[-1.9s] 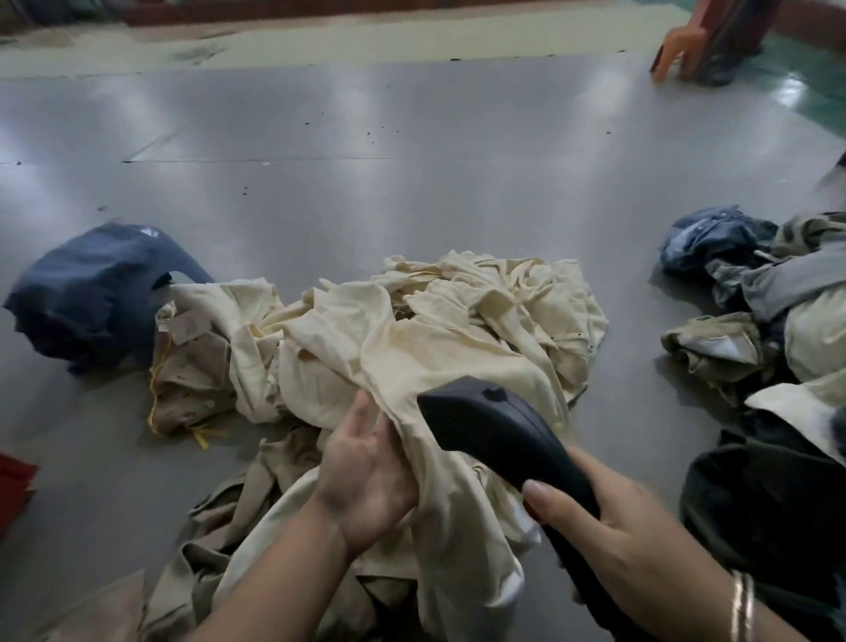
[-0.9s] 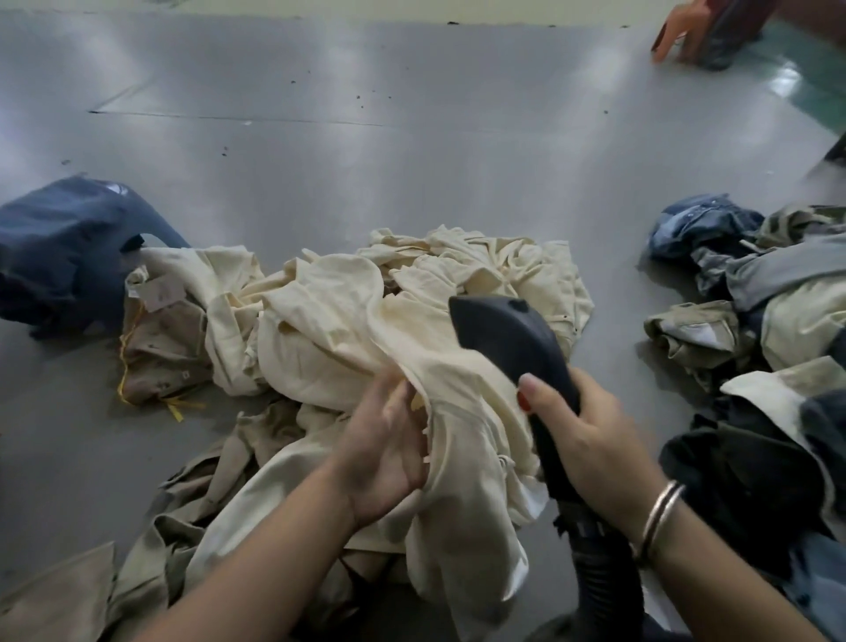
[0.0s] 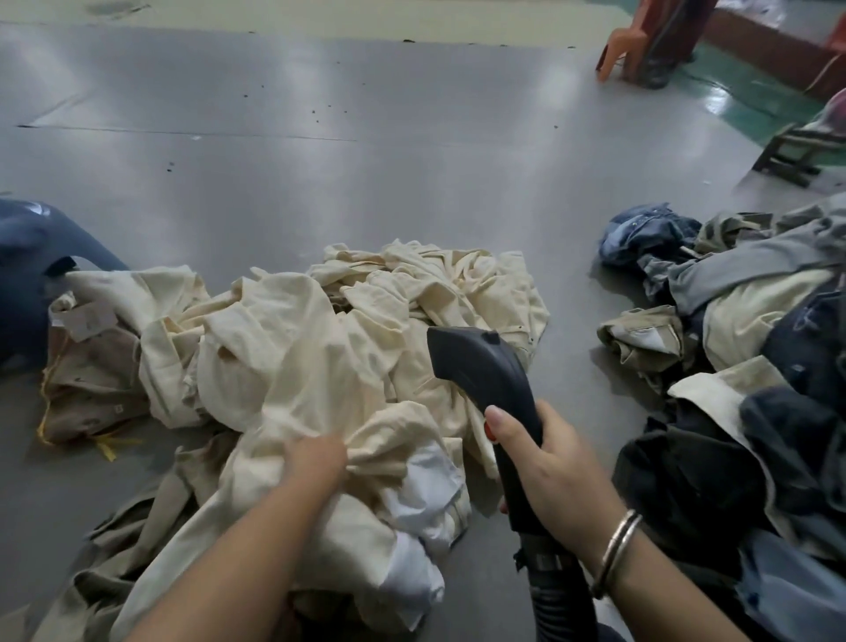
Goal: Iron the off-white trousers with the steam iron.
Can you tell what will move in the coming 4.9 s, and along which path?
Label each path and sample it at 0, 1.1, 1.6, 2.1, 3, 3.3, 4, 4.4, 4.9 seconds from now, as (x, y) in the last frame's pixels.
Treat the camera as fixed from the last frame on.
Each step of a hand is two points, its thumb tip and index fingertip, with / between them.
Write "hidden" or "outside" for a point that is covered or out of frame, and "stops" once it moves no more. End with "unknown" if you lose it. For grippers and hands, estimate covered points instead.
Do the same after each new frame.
black steam iron with hose: (500, 387) (368, 399) (460, 394) (449, 396) (461, 378) (409, 393) (335, 405) (340, 364) (348, 386)
off-white trousers: (357, 470) (421, 490) (651, 419) (599, 438) stops
off-white trousers: (238, 397) (238, 397) (238, 397) (320, 451) (274, 435) (276, 443) (272, 474) (255, 435) (268, 452)
left hand: (335, 452)/(333, 436) (401, 457)/(434, 450) (461, 421)/(457, 404) (392, 471)/(391, 471) (274, 492)/(251, 489) (333, 416)/(299, 376) (267, 458)/(282, 447) (312, 392)/(322, 392) (327, 419)/(317, 422)
right hand: (491, 410)/(488, 418) (364, 443)/(385, 440) (450, 415)/(462, 413) (441, 411)/(448, 424) (458, 409)/(462, 425) (405, 423)/(419, 433) (318, 422)/(350, 430) (326, 380)/(350, 388) (336, 401)/(362, 415)

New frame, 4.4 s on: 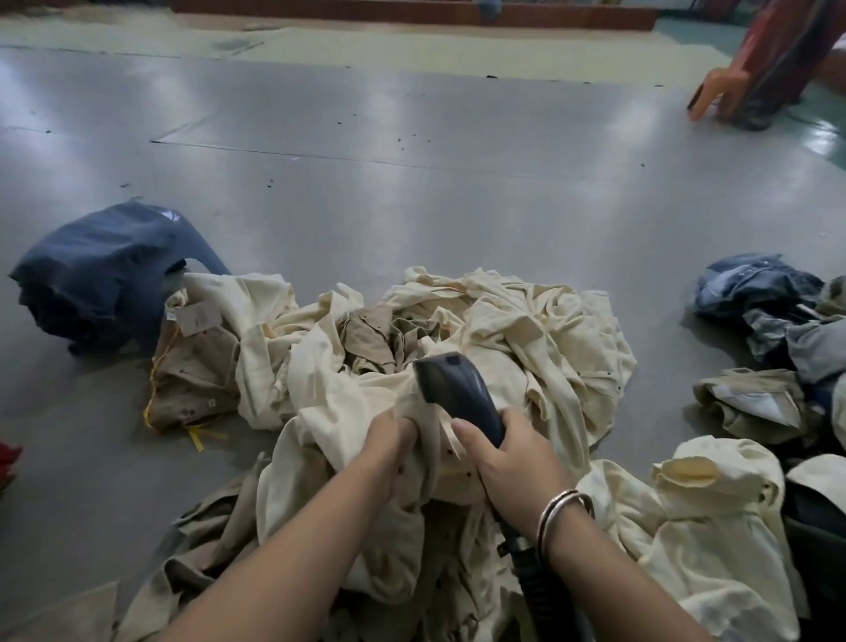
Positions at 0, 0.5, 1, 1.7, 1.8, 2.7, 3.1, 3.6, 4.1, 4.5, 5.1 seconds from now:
black steam iron with hose: (465, 400) (463, 422) (526, 390) (544, 422) (549, 426) (491, 399) (486, 320) (529, 403) (524, 423) (493, 396) (496, 404)
off-white trousers: (364, 457) (372, 476) (400, 456) (394, 485) (397, 487) (389, 437) (379, 373) (402, 407) (402, 404) (391, 401) (367, 425)
left hand: (412, 419)/(419, 419) (423, 448)/(408, 449) (441, 443)/(455, 419) (443, 522)/(450, 524) (450, 525)/(455, 529) (426, 422)/(442, 406) (359, 359)/(372, 356) (400, 424)/(417, 418) (419, 429)/(420, 416) (415, 437)/(394, 434) (449, 437)/(403, 387)
right hand: (452, 415)/(471, 426) (452, 436)/(473, 454) (516, 404)/(525, 424) (534, 437)/(544, 461) (537, 442)/(550, 469) (485, 410)/(498, 431) (486, 353)/(490, 363) (523, 412)/(527, 435) (522, 436)/(528, 452) (490, 408)/(500, 429) (490, 424)/(497, 441)

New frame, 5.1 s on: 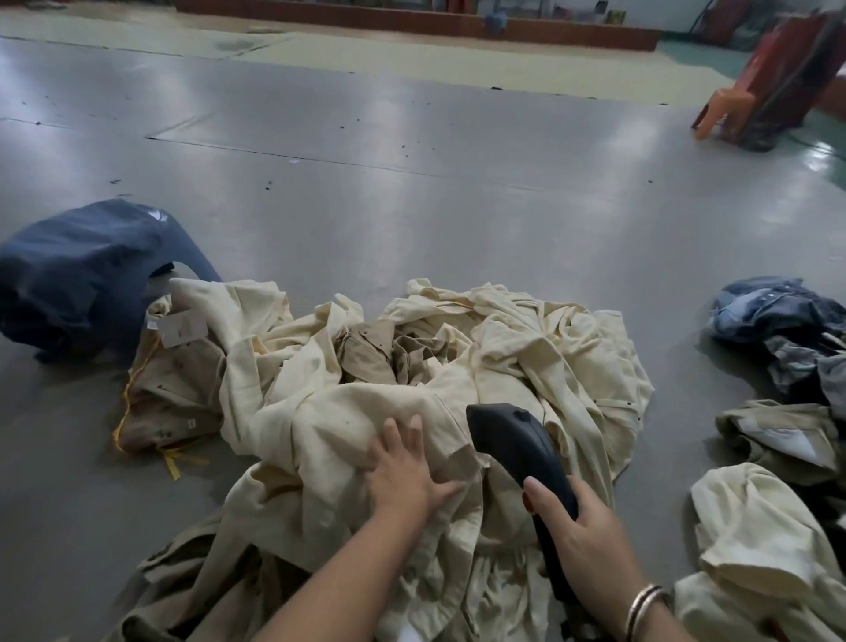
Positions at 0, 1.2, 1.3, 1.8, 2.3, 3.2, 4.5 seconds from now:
black steam iron with hose: (526, 454) (558, 505) (556, 499) (486, 461) (468, 456) (578, 397) (688, 453)
off-white trousers: (370, 470) (390, 439) (390, 438) (390, 450) (391, 449) (447, 520) (484, 543)
left hand: (460, 478)/(409, 417) (391, 441)/(371, 398) (371, 439)/(351, 414) (363, 439)/(384, 420) (375, 437)/(377, 430) (493, 469)/(505, 489) (486, 507)/(519, 445)
right hand: (521, 480)/(527, 499) (550, 540)/(570, 543) (551, 543)/(563, 539) (487, 495)/(498, 505) (464, 492)/(481, 494) (524, 492)/(556, 438) (720, 615)/(668, 524)

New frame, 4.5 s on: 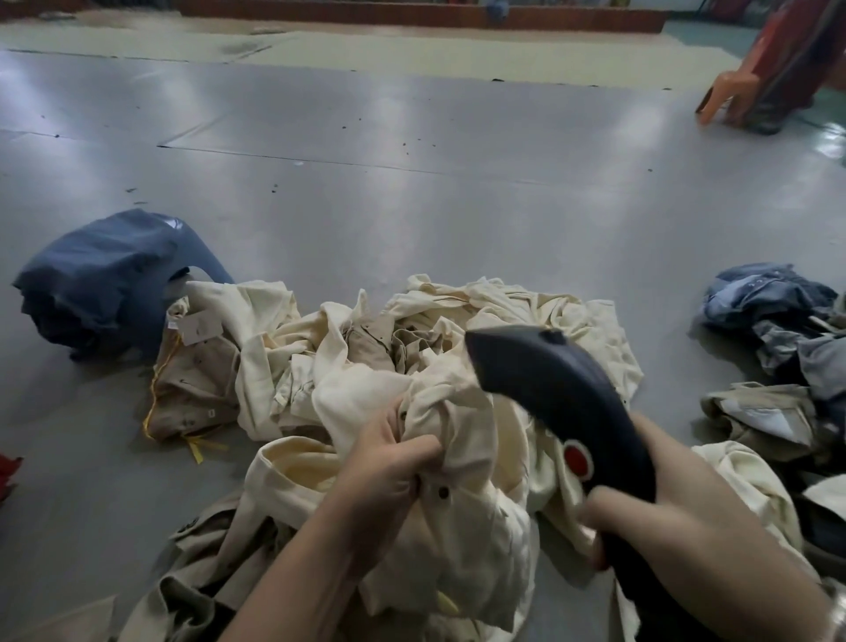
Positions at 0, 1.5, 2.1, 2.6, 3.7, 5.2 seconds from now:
black steam iron with hose: (582, 410) (607, 412) (541, 468) (568, 409) (530, 384) (580, 509)
off-white trousers: (443, 490) (437, 512) (431, 538) (439, 525) (438, 549) (451, 570)
left hand: (445, 463)/(473, 414) (426, 395)/(455, 417) (404, 388)/(451, 416) (432, 397)/(466, 416) (481, 497)/(499, 462) (469, 471)/(479, 423)
right hand: (591, 522)/(566, 464) (593, 521)/(593, 474) (551, 579)/(541, 521) (528, 492)/(549, 455) (494, 462)/(502, 431) outside/(616, 619)

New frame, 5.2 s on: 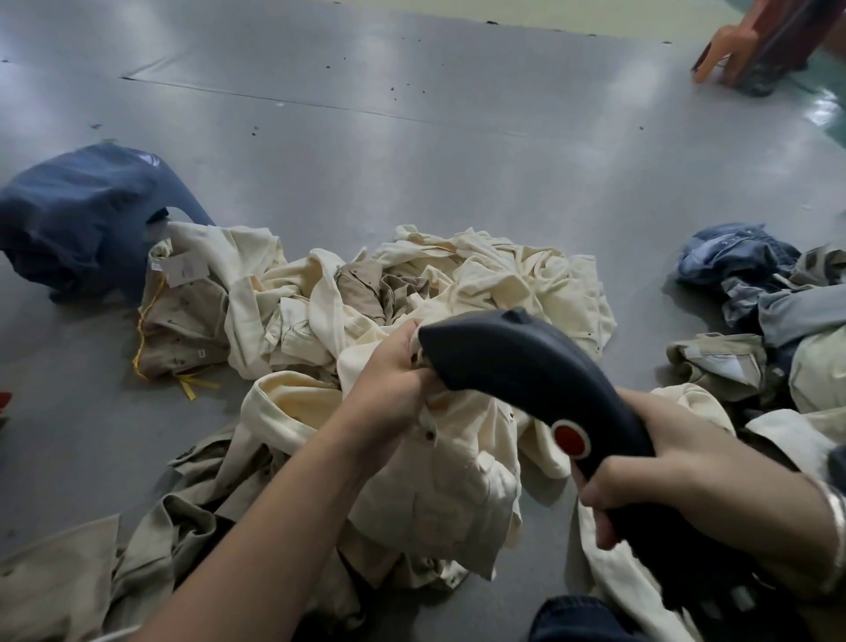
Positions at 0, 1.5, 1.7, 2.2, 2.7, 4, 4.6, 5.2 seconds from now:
black steam iron with hose: (549, 381) (595, 326) (534, 327) (607, 296) (593, 287) (582, 295) (543, 293) (568, 368)
off-white trousers: (436, 457) (450, 441) (454, 440) (467, 411) (460, 410) (465, 428) (433, 437) (423, 436)
left hand: (454, 378)/(465, 335) (458, 396)/(484, 334) (471, 377)/(499, 327) (484, 392)/(443, 380) (431, 361)/(504, 347) (460, 371)/(469, 406) (415, 347)/(467, 349) (431, 393)/(440, 329)
right hand: (586, 506)/(572, 461) (546, 391)/(557, 362) (497, 403)/(516, 373) (538, 365)/(549, 346) (532, 354)/(546, 337) (537, 408)/(529, 370) (507, 397)/(505, 365) (616, 518)/(582, 471)

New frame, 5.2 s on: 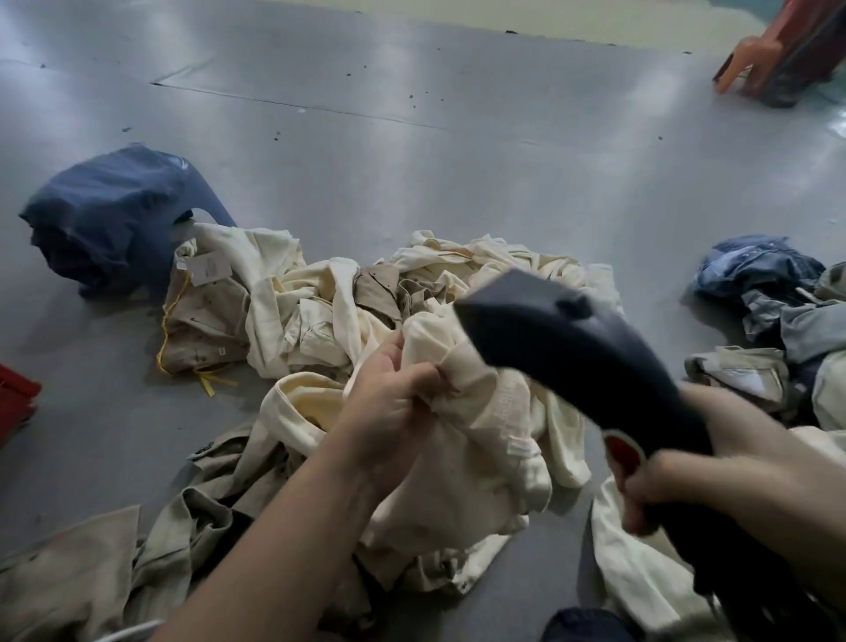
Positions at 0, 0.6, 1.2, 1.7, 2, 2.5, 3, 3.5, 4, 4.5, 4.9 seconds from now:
black steam iron with hose: (601, 373) (572, 390) (549, 400) (524, 391) (533, 390) (514, 391) (561, 365) (516, 341) (648, 294) (683, 308) (628, 330)
off-white trousers: (449, 437) (453, 451) (438, 445) (440, 447) (435, 443) (435, 450) (454, 408) (455, 445) (491, 450) (505, 441) (503, 425)
left hand: (458, 395)/(468, 333) (438, 407)/(483, 351) (417, 327)/(426, 306) (408, 330)/(425, 311) (396, 329)/(422, 313) (396, 333)/(426, 320) (426, 320)/(457, 301) (491, 481)/(507, 505) (466, 345)/(473, 401) (453, 364)/(460, 371) (478, 335)/(497, 362)
right hand: (650, 520)/(613, 475) (612, 511)/(608, 490) (580, 506)/(572, 479) (552, 493)/(551, 468) (563, 495)/(560, 469) (550, 498)/(542, 463) (538, 407)/(542, 405) (483, 376)/(487, 372) (618, 410)/(582, 350) (640, 417)/(630, 361) (575, 385)/(584, 374)

